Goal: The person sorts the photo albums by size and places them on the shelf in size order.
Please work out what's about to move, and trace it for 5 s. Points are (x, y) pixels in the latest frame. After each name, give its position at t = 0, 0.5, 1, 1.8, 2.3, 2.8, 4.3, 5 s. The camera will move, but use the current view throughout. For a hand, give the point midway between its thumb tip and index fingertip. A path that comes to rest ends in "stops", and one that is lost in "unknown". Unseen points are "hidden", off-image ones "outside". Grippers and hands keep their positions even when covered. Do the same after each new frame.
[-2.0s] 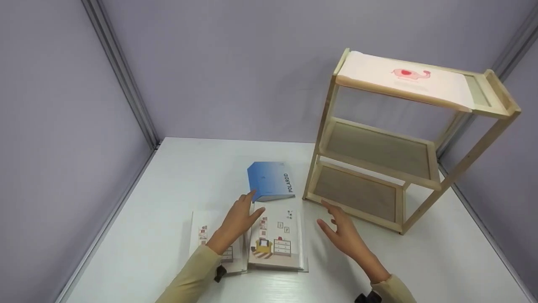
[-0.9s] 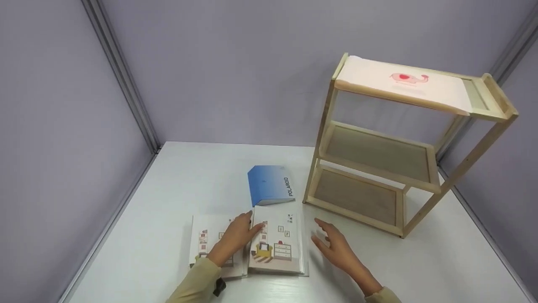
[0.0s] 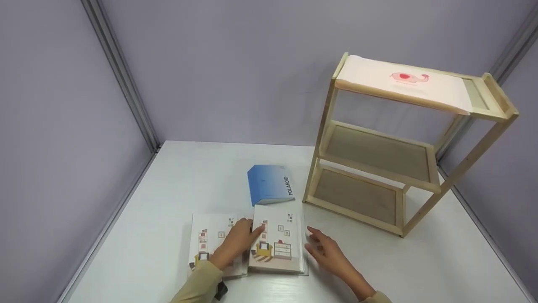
white illustrated photo album: (277, 238) (277, 238) (278, 238) (278, 237) (280, 236) (281, 236) (291, 231) (298, 224)
left hand: (261, 226) (261, 230) (265, 230) (264, 233) (269, 231) (274, 234) (275, 235) (281, 229)
right hand: (306, 234) (303, 236) (304, 236) (304, 239) (306, 239) (304, 245) (310, 244) (316, 240)

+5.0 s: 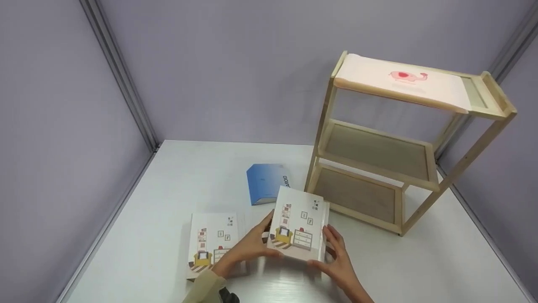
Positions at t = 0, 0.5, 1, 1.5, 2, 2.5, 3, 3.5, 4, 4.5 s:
white illustrated photo album: (298, 223) (302, 220) (306, 216) (311, 213) (314, 211) (318, 208) (321, 205) (325, 203) (328, 199) (333, 196)
left hand: (280, 228) (284, 225) (287, 221) (292, 219) (294, 216) (296, 214) (299, 211) (302, 208) (305, 205) (309, 201)
right hand: (316, 239) (320, 237) (323, 235) (329, 233) (333, 231) (336, 228) (340, 226) (344, 224) (347, 222) (352, 219)

